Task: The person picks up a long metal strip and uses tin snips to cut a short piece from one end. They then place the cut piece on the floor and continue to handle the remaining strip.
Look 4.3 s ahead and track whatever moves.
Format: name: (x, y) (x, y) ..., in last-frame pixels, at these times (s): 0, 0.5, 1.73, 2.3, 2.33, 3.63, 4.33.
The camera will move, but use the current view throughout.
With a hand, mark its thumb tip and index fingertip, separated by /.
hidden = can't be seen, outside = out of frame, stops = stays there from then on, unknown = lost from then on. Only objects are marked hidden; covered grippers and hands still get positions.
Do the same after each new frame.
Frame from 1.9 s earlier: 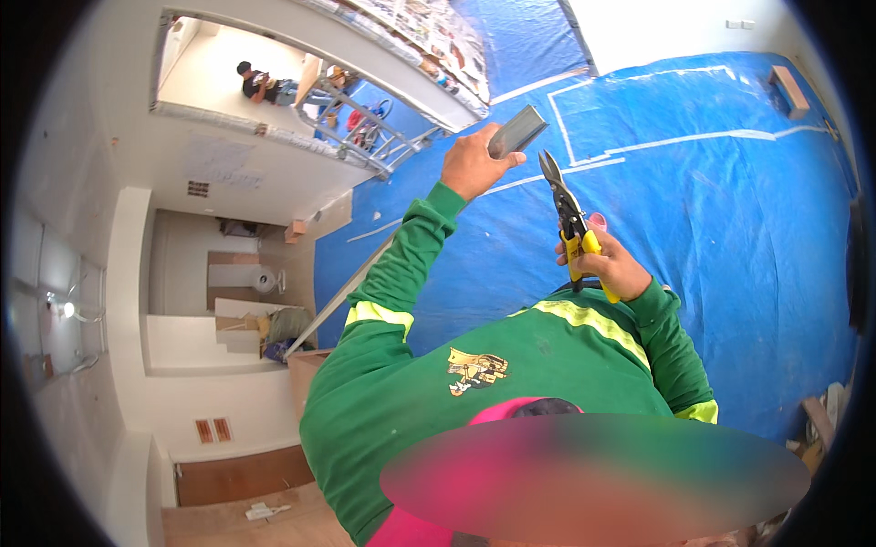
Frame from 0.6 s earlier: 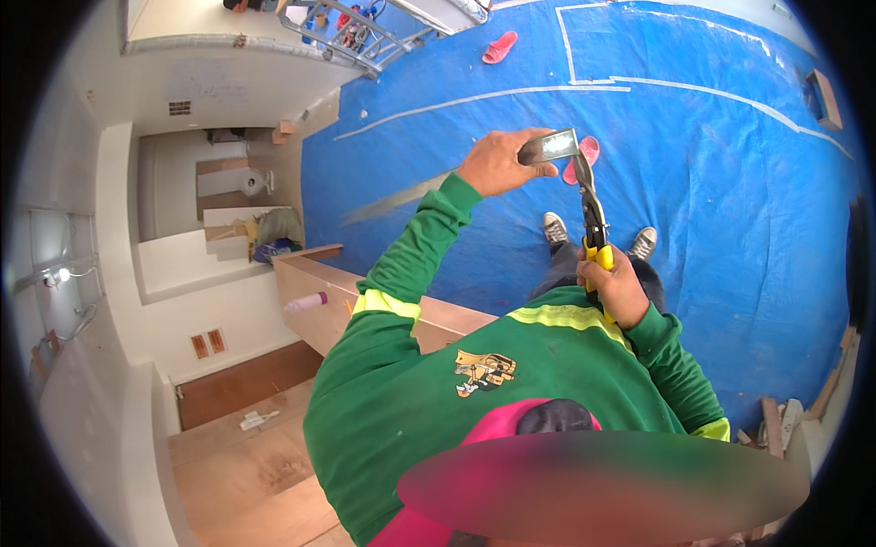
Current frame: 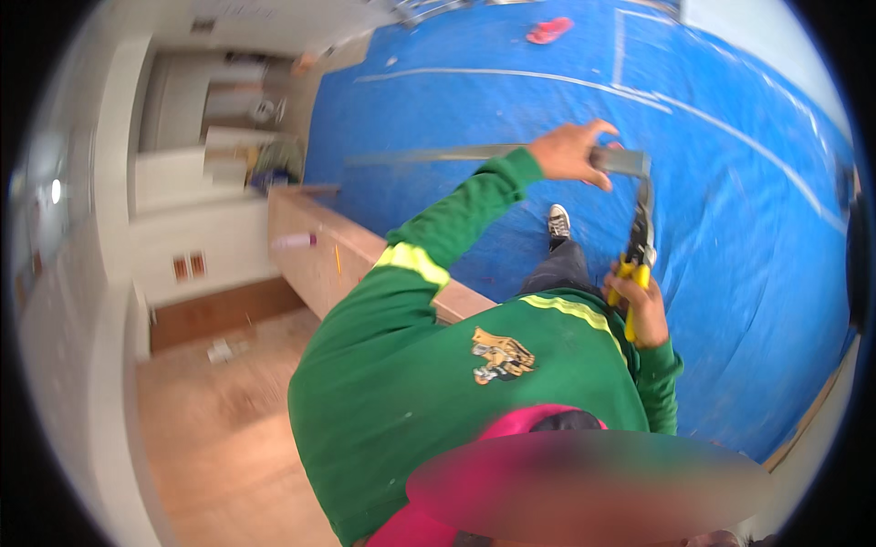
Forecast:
yellow-handled tin snips: (638, 252) (666, 291) (546, 392) (487, 372) (483, 365) hidden (420, 330)
long silver metal strip: (479, 152) (469, 182) (621, 169) (524, 165) (528, 163) (459, 181) (417, 178)
left hand: (609, 192)/(613, 140) (625, 242)/(629, 207) (604, 197)/(608, 159) (596, 170)/(598, 137) (598, 168)/(600, 136) (618, 245)/(634, 217) (629, 248)/(642, 222)
right hand: (620, 280)/(616, 269) (676, 341)/(662, 328) (525, 399)/(538, 390) (475, 372)/(485, 365) (465, 368)/(476, 361) (500, 187)/(501, 153) (464, 189)/(462, 174)

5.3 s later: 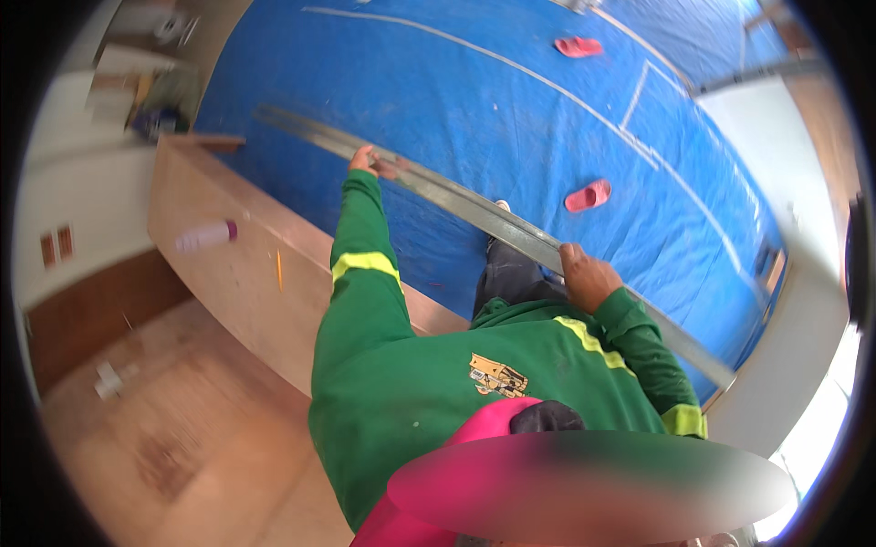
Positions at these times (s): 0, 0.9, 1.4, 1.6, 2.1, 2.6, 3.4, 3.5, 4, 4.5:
long silver metal strip: (472, 208) (448, 137) (504, 157) (537, 164) (485, 11) hidden hidden (836, 374) (787, 361) (817, 336)
long silver metal strip: (468, 215) (445, 163) stops
left hand: (366, 141)/(369, 147) (374, 94)/(411, 101) (465, 119)/(498, 117) (484, 134)/(529, 128) (526, 116)/(603, 98) (796, 286)/(802, 250) (782, 323)/(779, 292) (755, 291)/(746, 262) (536, 307)/(509, 291) (507, 257)/(489, 239)
right hand: (570, 275)/(571, 259) (627, 267)/(642, 258) (666, 299)/(678, 294) (688, 307)/(700, 301) (609, 211)/(633, 181) (768, 285)/(784, 287) (828, 368)/(826, 369) (827, 362)/(824, 363) (811, 374)/(805, 380) (834, 342)/(828, 343)

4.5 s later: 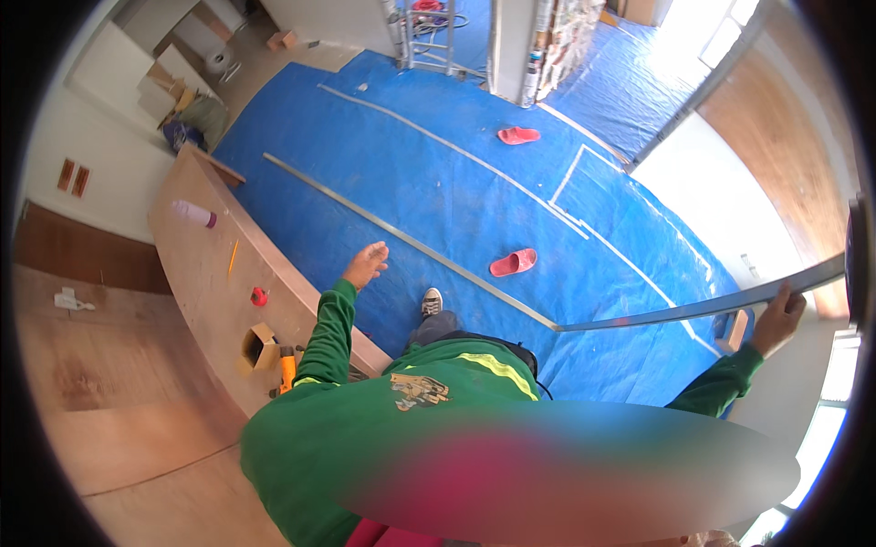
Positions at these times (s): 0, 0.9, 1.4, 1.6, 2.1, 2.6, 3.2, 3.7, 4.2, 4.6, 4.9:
long silver metal strip: (760, 294) (334, 171) (415, 112) (628, 124) (771, 330) (770, 355) (771, 263) (638, 137) (393, 116) (354, 162) (363, 172)
left hand: (385, 247)/(381, 245) (325, 282)/(316, 278) (327, 288)/(317, 280) (333, 291)/(323, 285) (527, 207)/(539, 190) unknown
right hand: (785, 282)/(781, 295) (344, 187)/(345, 182) (421, 141)/(429, 139) (608, 147)/(614, 150) (803, 323)/(804, 327) (798, 353)/(799, 356) (785, 251)/(786, 254) (615, 150)/(637, 143) (398, 146)/(406, 132) (358, 182)/(364, 170) (366, 191)/(373, 169)

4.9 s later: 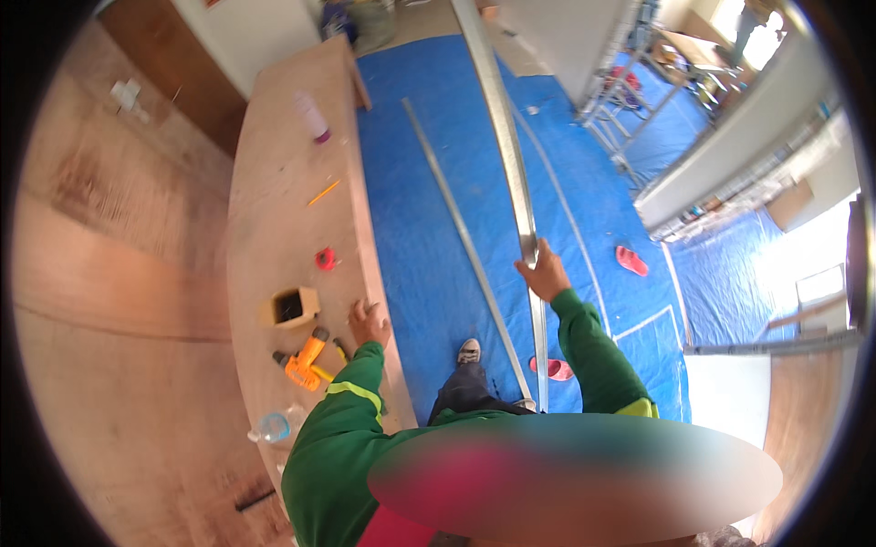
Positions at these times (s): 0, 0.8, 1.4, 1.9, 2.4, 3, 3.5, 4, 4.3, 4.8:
long silver metal strip: (527, 239) outside outside (703, 416) (486, 224) (597, 266) (726, 496) (728, 483) (728, 477) (729, 466)
left hand: (384, 320)/(378, 304) (484, 346)/(467, 328) (476, 319)/(458, 299) (380, 304)/(365, 281) (374, 302)/(373, 287) (370, 301)/(367, 284) (471, 350)/(458, 335) (494, 367)/(487, 358) (489, 375)/(485, 369) (478, 352)/(476, 348)
right hand: (517, 262)/(536, 243) outside outside (684, 412)/(692, 410) (481, 246)/(493, 233) (577, 296)/(591, 288) (720, 487)/(723, 482) (720, 543)/(718, 539) (715, 539)/(712, 535) (723, 458)/(724, 451)

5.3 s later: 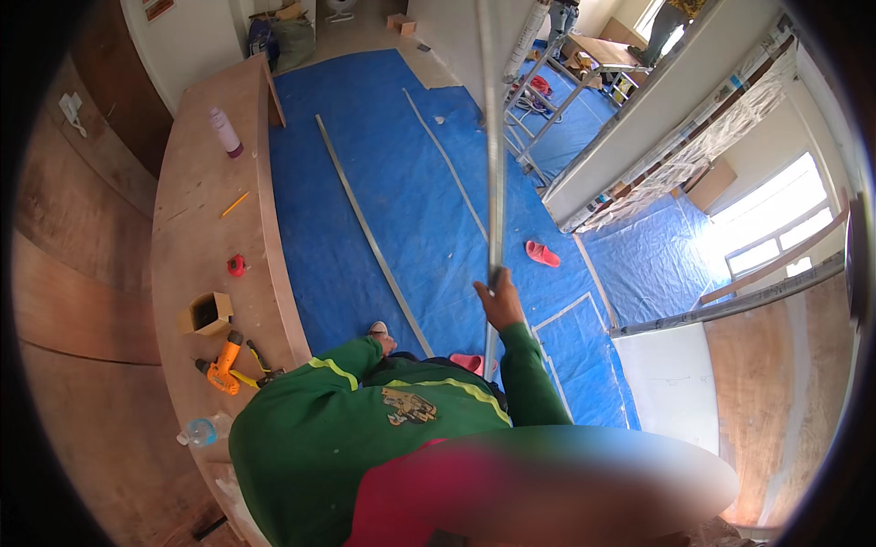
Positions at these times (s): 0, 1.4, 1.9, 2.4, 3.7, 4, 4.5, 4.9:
long silver metal strip: (495, 260) (467, 251) (498, 254) (541, 285) (664, 505) (671, 428) (534, 258) (465, 250)
left hand: (394, 344)/(392, 346) (386, 355)/(382, 356) (390, 356)/(387, 356) (384, 360)/(379, 361) (383, 369)/(379, 366) (392, 359)/(391, 357) (398, 349)/(400, 347) (377, 375)/(379, 375)
right hand: (478, 284)/(497, 274) (458, 272)/(475, 257) (485, 273)/(501, 260) (524, 299)/(534, 303) (677, 500)/(663, 503) (664, 425)/(665, 416) (517, 273)/(529, 274) (454, 275)/(471, 264)

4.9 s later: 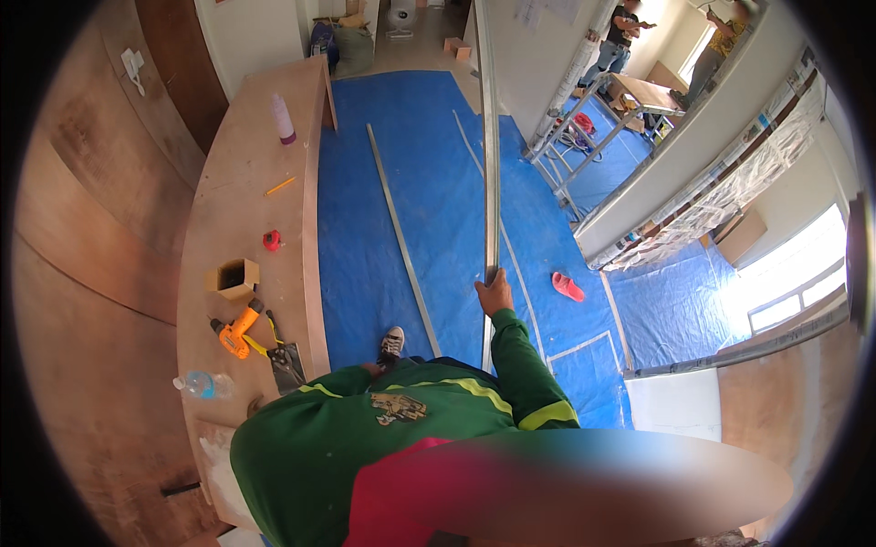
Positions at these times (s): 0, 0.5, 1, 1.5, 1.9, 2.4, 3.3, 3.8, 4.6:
long silver metal strip: (491, 260) (614, 358) (662, 518) (726, 497) (776, 470) (518, 282) (513, 280) (658, 329) (735, 507)
left hand: (387, 373)/(388, 374) (395, 368)/(395, 368) (435, 357)/(433, 355) (409, 369)/(411, 367) (411, 366)/(410, 365) (396, 353)/(394, 352) (336, 331)/(338, 324) (327, 315)/(322, 300) (319, 310)/(318, 305)
right hand: (478, 282)/(496, 275) (592, 358)/(594, 363) (673, 510)/(664, 508) (665, 539)/(658, 534) (654, 483)/(661, 479) (501, 301)/(514, 300) (494, 306)/(507, 300) (641, 319)/(649, 324) (743, 499)/(741, 491)

